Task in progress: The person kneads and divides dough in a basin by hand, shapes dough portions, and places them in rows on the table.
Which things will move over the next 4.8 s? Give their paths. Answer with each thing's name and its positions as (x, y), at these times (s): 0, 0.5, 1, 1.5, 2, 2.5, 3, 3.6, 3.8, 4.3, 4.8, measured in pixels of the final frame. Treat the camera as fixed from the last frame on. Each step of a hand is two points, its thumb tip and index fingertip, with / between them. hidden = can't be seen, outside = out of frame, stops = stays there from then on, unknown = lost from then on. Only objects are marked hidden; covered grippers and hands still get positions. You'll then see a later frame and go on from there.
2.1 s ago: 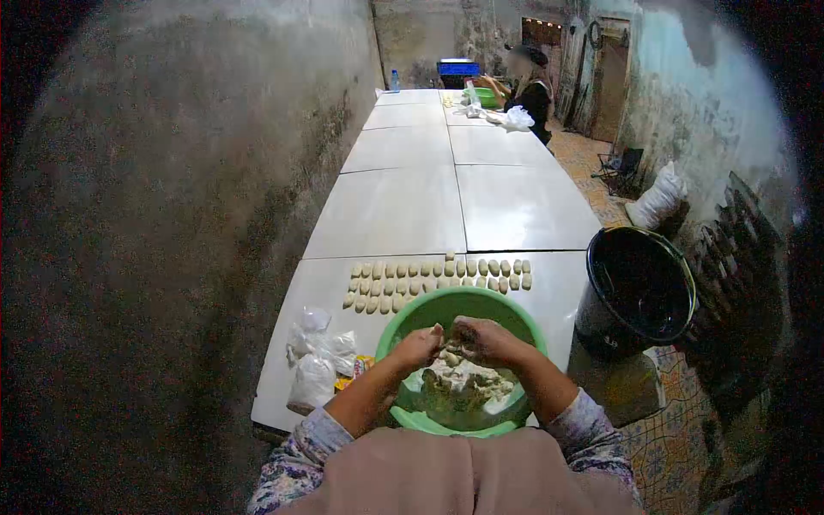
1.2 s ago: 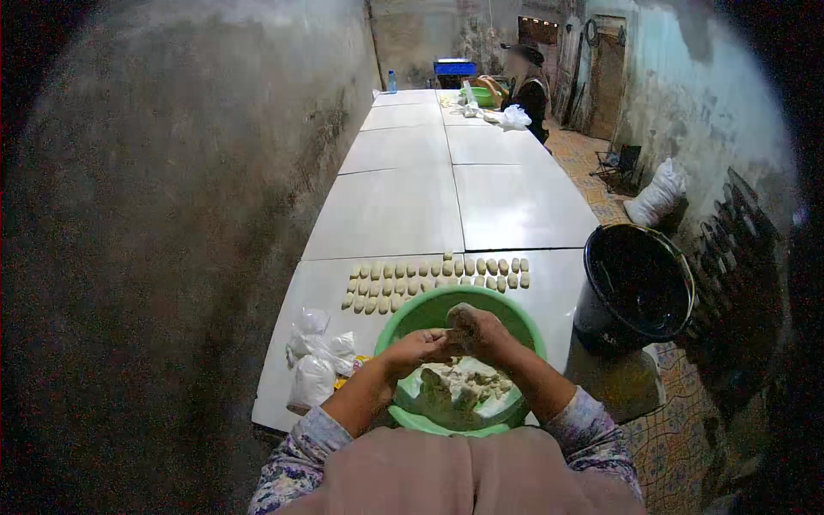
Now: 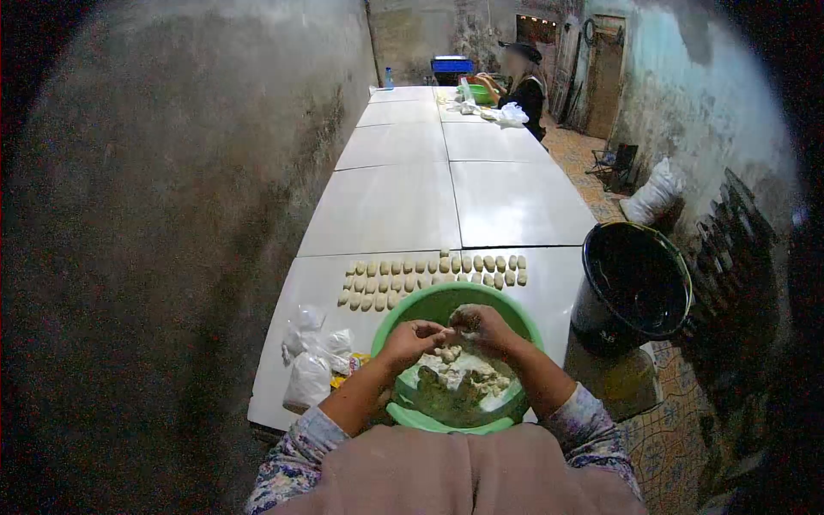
small oval dough piece: (449, 332) (444, 330) (446, 316) (444, 325) (447, 326) (439, 331) (450, 327) (441, 320) (433, 320) (444, 333) (454, 328)
left hand: (446, 333)/(447, 331) (441, 319)/(439, 326) (426, 315)/(438, 313) (440, 332)/(449, 326) (445, 324)/(455, 334) (435, 329)/(441, 327) (446, 331)/(453, 328) (449, 322)/(453, 317) (442, 323)/(440, 327) (445, 342)/(439, 301) (444, 324)/(446, 322)
right hand: (453, 334)/(455, 321) (451, 329)/(452, 319) (453, 322)/(453, 312) (459, 328)/(451, 306) (459, 331)/(454, 312) (454, 344)/(444, 313) (452, 332)/(452, 318) (454, 313)/(456, 317) (458, 308)/(466, 308) (448, 330)/(446, 324) (451, 333)/(448, 315)

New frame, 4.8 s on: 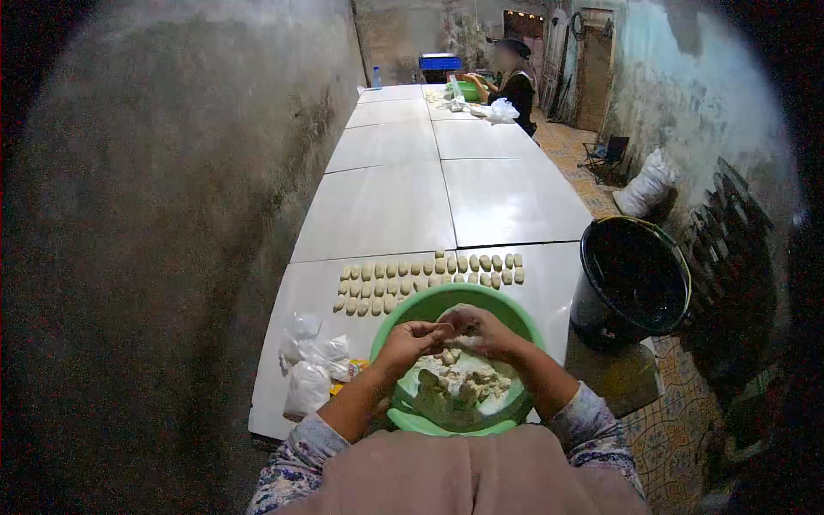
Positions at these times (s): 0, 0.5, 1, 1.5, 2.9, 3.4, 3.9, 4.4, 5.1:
left hand: (443, 328)/(444, 326) (442, 330)/(442, 331) (448, 335)/(445, 332) (449, 335)/(448, 326) (444, 330)/(437, 307) (438, 328)/(429, 304) (445, 331)/(441, 311) (444, 326)/(442, 325) (439, 319)/(443, 320)
right hand: (450, 338)/(446, 320) (451, 334)/(449, 323) (453, 323)/(452, 321) (454, 323)/(457, 306) (448, 339)/(441, 296) (448, 336)/(446, 292) (454, 325)/(453, 292) (449, 332)/(448, 318) (442, 331)/(446, 294)

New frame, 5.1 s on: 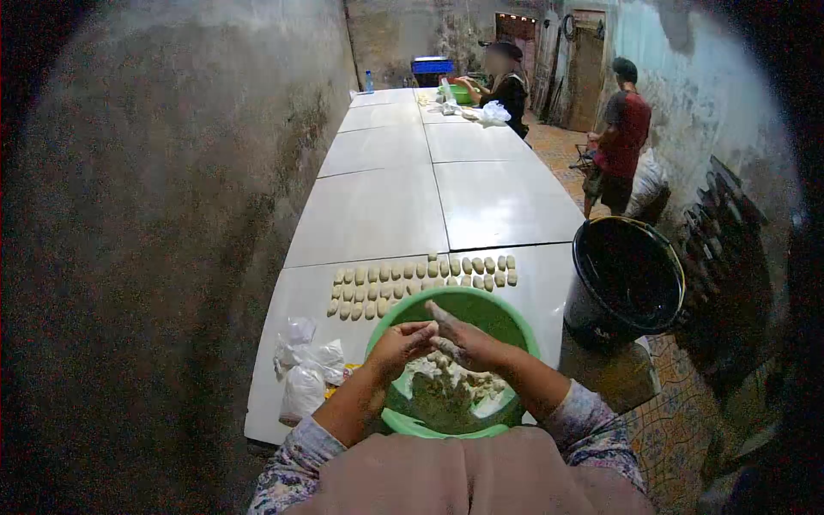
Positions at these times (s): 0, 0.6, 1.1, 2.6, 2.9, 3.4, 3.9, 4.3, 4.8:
small oval dough piece: (434, 335) (442, 333) (441, 326) (485, 277) (471, 249) (444, 251) stops
left hand: (431, 323)/(436, 323) (436, 334)/(428, 315) (437, 332)/(436, 321) (422, 347)/(400, 309) (395, 347)/(398, 313) (392, 337)/(392, 317) (393, 337)/(396, 320) (414, 338)/(413, 321) (413, 336)/(419, 320)
right hand: (434, 334)/(438, 297) (441, 331)/(442, 329) (443, 326)/(442, 322) (483, 273)/(483, 273) (470, 236)/(471, 237) (449, 235)/(447, 242) (450, 234)/(453, 225) (474, 258)/(469, 251) (451, 360)/(434, 347)

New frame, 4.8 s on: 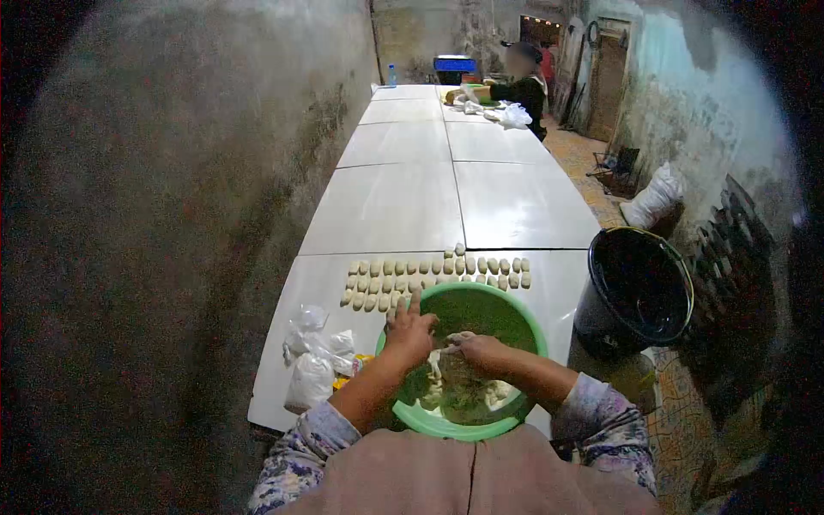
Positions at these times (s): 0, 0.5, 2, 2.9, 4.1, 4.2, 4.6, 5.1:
small oval dough piece: hidden hidden (453, 321) (454, 325) (451, 338) (450, 337) (456, 347) (449, 332)
left hand: (427, 332)/(434, 316) (436, 329)/(433, 310) (452, 319)/(452, 309) (451, 318)/(453, 331) (446, 330)/(437, 338) (444, 331)/(441, 329) (453, 345)/(457, 338) (449, 328)/(451, 324)
right hand: (463, 358)/(447, 344) (468, 355)/(451, 342) (465, 315)/(458, 313) (464, 333)/(459, 317) (475, 339)/(463, 325) (477, 323)/(467, 308) (478, 332)/(466, 319) (478, 308)/(474, 308)

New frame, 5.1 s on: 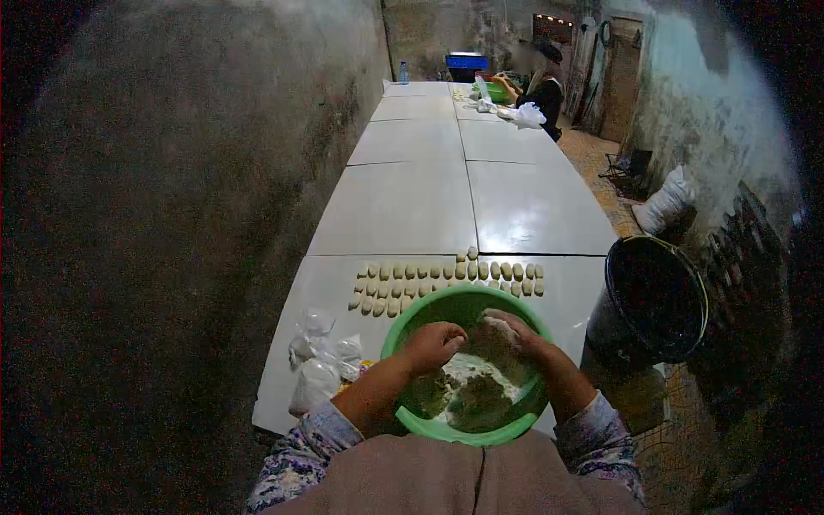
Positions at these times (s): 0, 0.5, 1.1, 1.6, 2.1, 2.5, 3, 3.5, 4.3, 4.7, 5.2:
small oval dough piece: (458, 341) (457, 344) (472, 336) (469, 329) (466, 334) (464, 337) (468, 336) (454, 333) (444, 325) (460, 339) (464, 341)
left hand: (459, 338)/(461, 333) (458, 342)/(461, 336) (468, 344)/(471, 324) (469, 330)/(472, 326) (468, 329)/(469, 336) (459, 334)/(458, 337) (468, 335)/(464, 348) (453, 329)/(454, 328) (454, 321)/(443, 332) (462, 348)/(469, 311) (469, 356)/(475, 315)
right hand: (489, 319)/(485, 317) (483, 340)/(476, 331) (482, 339)/(478, 318) (484, 322)/(480, 304) (481, 339)/(478, 327) (476, 342)/(474, 328) (473, 343)/(472, 329) (484, 344)/(473, 336) (484, 360)/(479, 351) (486, 333)/(475, 327) (476, 348)/(474, 340)

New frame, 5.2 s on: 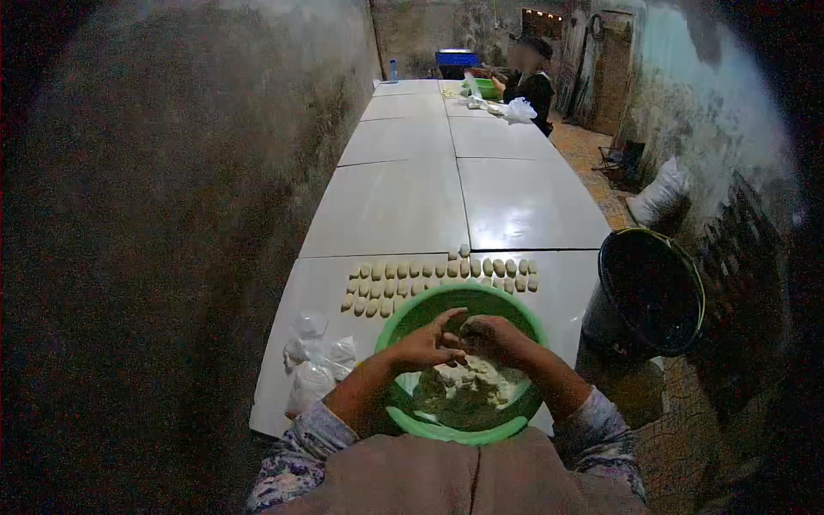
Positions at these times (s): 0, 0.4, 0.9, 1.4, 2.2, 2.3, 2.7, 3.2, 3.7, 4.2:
left hand: (462, 356)/(467, 314) (455, 334)/(460, 334) (454, 337)/(458, 334) (456, 334)/(456, 333) (461, 337)/(455, 310) (462, 335)/(457, 308) (457, 329)/(457, 320) (456, 335)/(458, 311) (460, 338)/(458, 313) (457, 334)/(451, 309)
right hand: (469, 347)/(467, 339) (461, 343)/(464, 333) (465, 342)/(461, 323) (470, 342)/(461, 323) (466, 342)/(465, 329) (469, 341)/(465, 327) (474, 325)/(469, 312) (470, 339)/(463, 326) (476, 337)/(469, 325) (472, 341)/(461, 323)

